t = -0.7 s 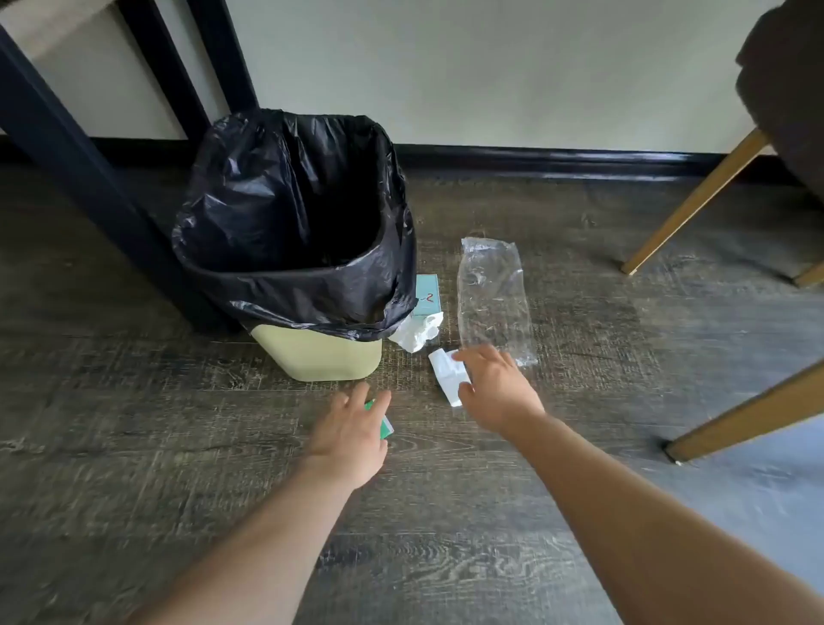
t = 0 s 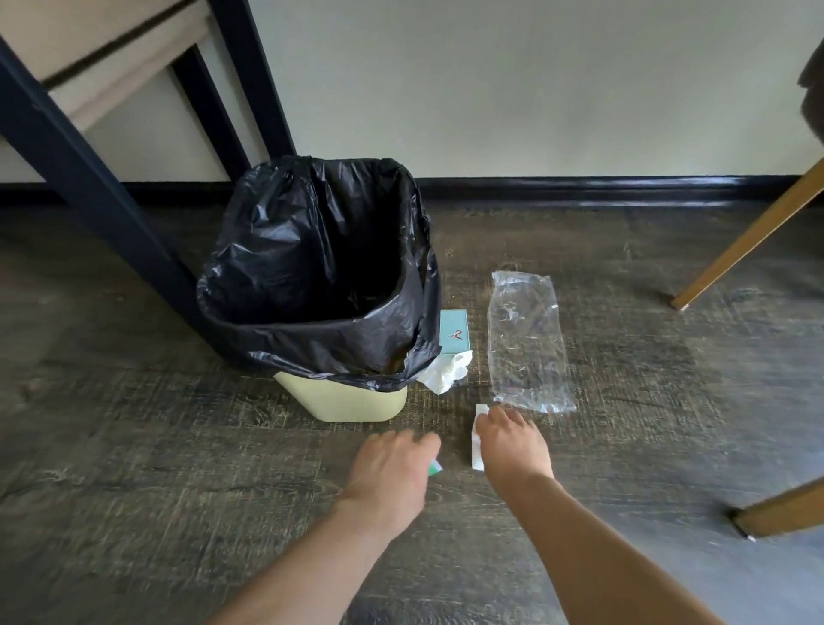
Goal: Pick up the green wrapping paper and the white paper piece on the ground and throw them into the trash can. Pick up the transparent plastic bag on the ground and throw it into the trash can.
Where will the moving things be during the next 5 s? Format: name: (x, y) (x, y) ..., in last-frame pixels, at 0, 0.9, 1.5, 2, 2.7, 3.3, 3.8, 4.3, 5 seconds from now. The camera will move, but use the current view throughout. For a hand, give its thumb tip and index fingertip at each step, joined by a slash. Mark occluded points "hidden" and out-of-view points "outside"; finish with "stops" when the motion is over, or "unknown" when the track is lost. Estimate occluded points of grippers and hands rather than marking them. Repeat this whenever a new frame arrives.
green wrapping paper: (434, 466) hidden hidden (374, 331) (374, 331) (374, 331) (374, 331) (374, 331) hidden
flat white paper piece: (480, 438) (396, 163) hidden hidden hidden hidden hidden hidden hidden
crumpled white tissue: (445, 371) (445, 371) (445, 371) (445, 371) (386, 300) (315, 216) (375, 275) stops
transparent plastic bag: (528, 341) (528, 341) (528, 341) (528, 341) (528, 341) (528, 341) (528, 341) (530, 326) (503, 165)
left hand: (413, 471)/(428, 454) (324, 264)/(331, 222) (317, 289)/(326, 304) (317, 288)/(325, 284) (314, 287)/(325, 277) (361, 340)/(333, 350) (411, 365)/(387, 354) (418, 323)/(396, 325) (423, 320)/(400, 316)
right hand: (509, 442)/(488, 428) (422, 181)/(411, 168) (393, 217)/(375, 195) (455, 362)/(447, 326) (467, 329)/(448, 326) (313, 219)/(295, 167) (538, 308)/(516, 272) (494, 387)/(498, 335) (521, 194)/(521, 196)

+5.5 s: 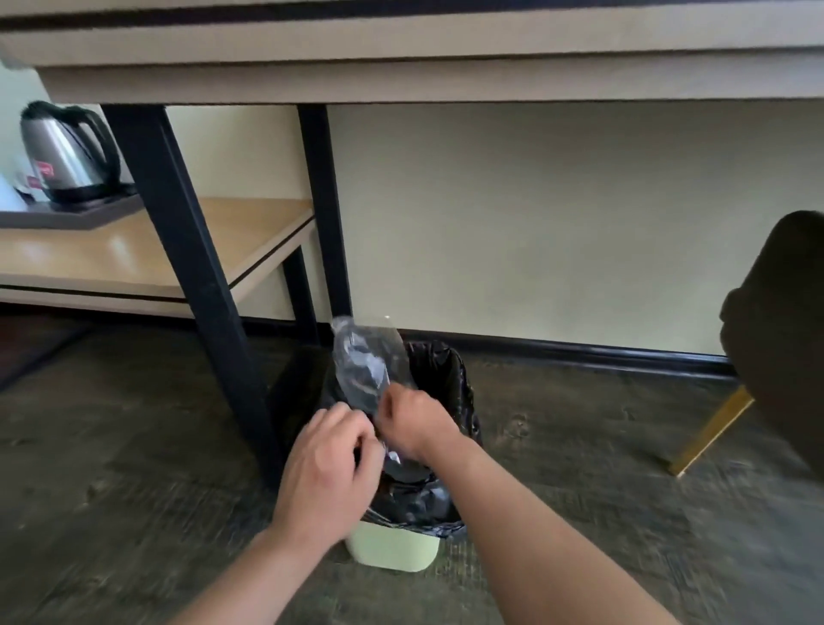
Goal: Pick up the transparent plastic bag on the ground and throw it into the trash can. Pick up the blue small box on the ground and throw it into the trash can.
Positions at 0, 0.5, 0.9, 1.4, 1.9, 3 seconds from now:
transparent plastic bag: (372, 374) (387, 403) (388, 387) (387, 400) stops
small blue box: (474, 478) (474, 478) (474, 478) (474, 478) hidden (392, 392)
left hand: (366, 437)/(365, 453) (367, 451)/(368, 458) (453, 409)/(445, 417) (499, 426)/(499, 381) (468, 488)/(468, 471) (465, 458)/(466, 417)
right hand: (379, 412)/(385, 413) (406, 451)/(405, 456) (455, 386)/(432, 377) (509, 441)/(493, 399) (453, 482)/(451, 444) (382, 407)/(370, 381)

